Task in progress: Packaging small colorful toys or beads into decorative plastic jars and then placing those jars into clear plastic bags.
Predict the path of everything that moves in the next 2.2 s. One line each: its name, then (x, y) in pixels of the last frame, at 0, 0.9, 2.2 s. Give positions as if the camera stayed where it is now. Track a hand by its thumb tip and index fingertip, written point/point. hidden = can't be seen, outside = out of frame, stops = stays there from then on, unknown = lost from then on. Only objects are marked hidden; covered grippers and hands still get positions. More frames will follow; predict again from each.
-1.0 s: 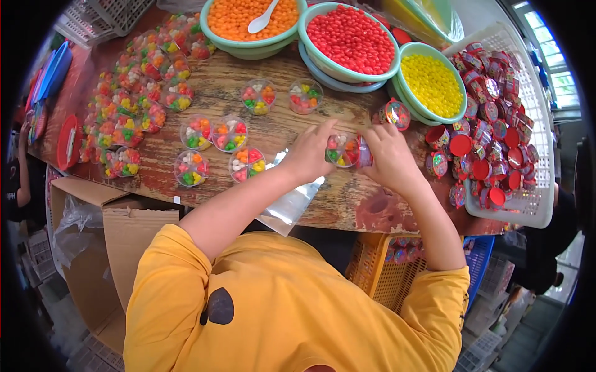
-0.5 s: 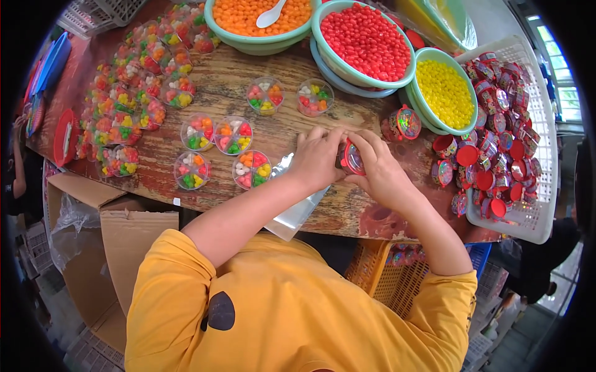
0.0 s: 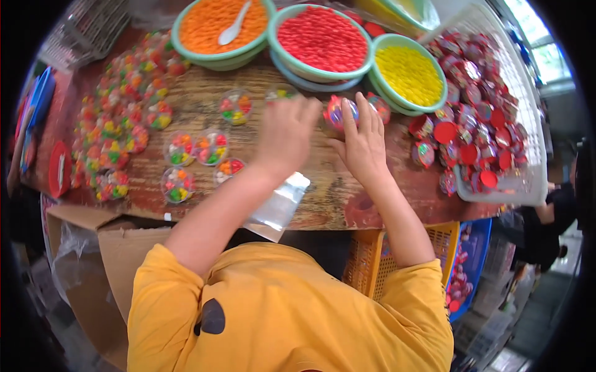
clear cup of colorful beads: (280, 98) (289, 137) (296, 113)
red decorative jar with shiny label: (423, 153) (295, 132) (297, 104)
clear cup of colorful beads: (236, 107) (236, 107) (323, 160)
red decorative jar with shiny label: (421, 126) (421, 126) (347, 159)
left hand: (304, 126)/(309, 104) (292, 153)/(283, 98) (319, 175)/(314, 128)
right hand: (336, 142)/(347, 104) (301, 152)/(288, 110) (349, 170)/(353, 133)

